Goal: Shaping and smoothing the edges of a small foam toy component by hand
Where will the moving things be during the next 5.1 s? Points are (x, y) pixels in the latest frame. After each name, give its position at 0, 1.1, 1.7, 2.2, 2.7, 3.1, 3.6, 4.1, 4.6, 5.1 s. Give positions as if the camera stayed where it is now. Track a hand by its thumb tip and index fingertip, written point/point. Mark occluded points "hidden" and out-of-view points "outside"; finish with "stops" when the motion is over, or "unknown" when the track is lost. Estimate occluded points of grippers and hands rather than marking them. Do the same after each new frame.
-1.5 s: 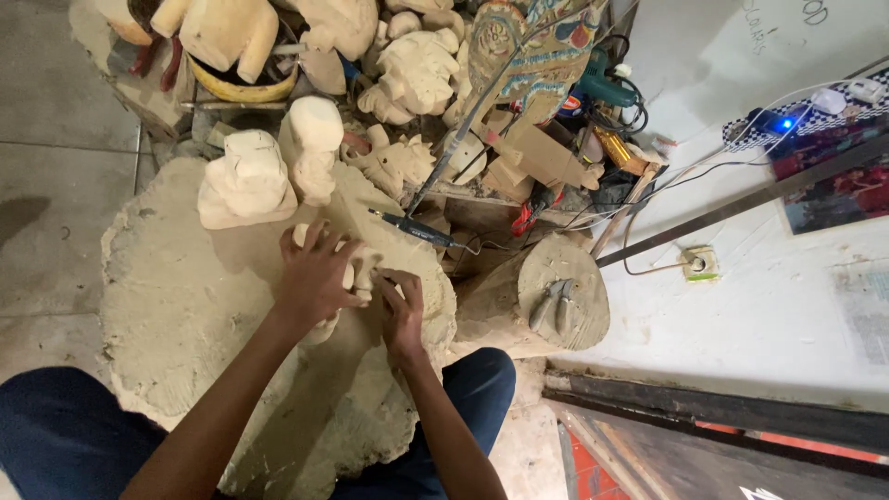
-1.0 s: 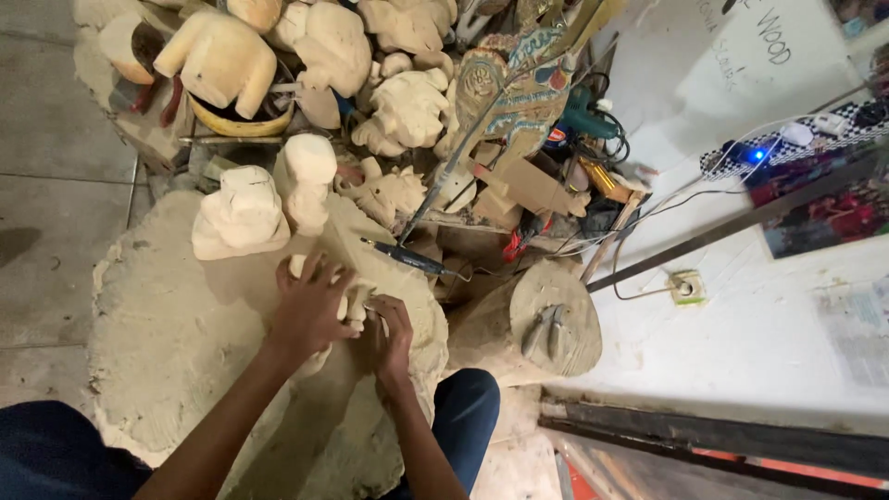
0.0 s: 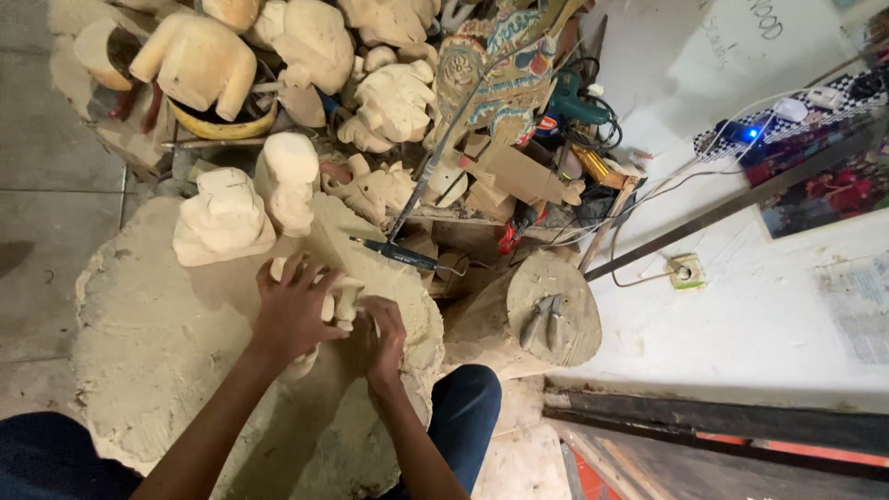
small piece of sandpaper: (367, 319) (366, 306) (368, 300) (363, 302) (350, 296) (354, 301) (358, 295) (360, 295) (363, 299) (365, 310)
left hand: (342, 333)/(338, 275) (345, 311)/(339, 257) (351, 312)/(339, 255) (352, 312)/(341, 256) (341, 300)/(345, 257) (348, 310)/(343, 261) (352, 310)/(343, 261) (354, 308)/(345, 259) (347, 315)/(344, 256) (347, 325)/(340, 254)
right hand: (364, 307)/(355, 304) (363, 293)/(356, 291) (367, 288)/(365, 289) (364, 292)/(355, 290) (346, 297)/(340, 294) (356, 293)/(350, 293) (362, 286)/(353, 284) (356, 289)/(350, 286) (366, 293)/(358, 291) (353, 296)/(350, 290)

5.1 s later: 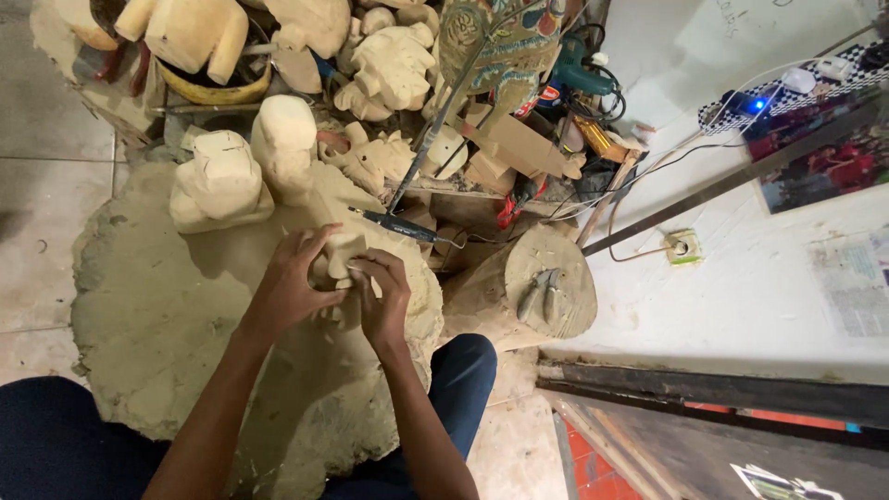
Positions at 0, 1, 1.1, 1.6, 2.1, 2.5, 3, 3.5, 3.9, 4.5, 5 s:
small piece of sandpaper: (367, 281) (374, 271) (366, 275) (384, 265) (373, 258) (378, 255) (381, 274) (368, 286) (366, 290) (363, 271) (363, 267)
right hand: (355, 267)/(351, 261) (356, 254)/(353, 249) (348, 261)/(346, 259) (376, 246)/(372, 240) (356, 241)/(354, 237) (362, 237)/(358, 236) (368, 257)/(361, 254) (351, 268)/(345, 265) (349, 272)/(348, 265) (357, 263)/(353, 258) (357, 257)/(349, 250)

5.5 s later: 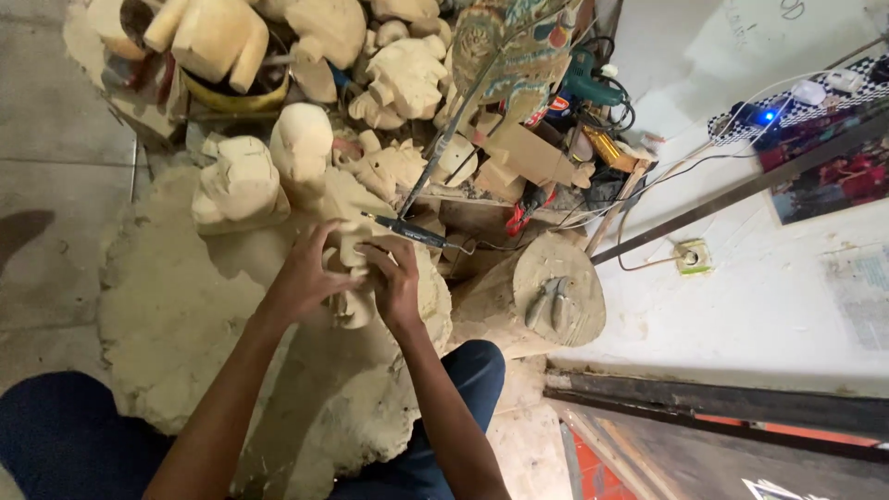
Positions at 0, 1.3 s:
right hand: (366, 256)/(359, 249) (379, 255)/(374, 263)

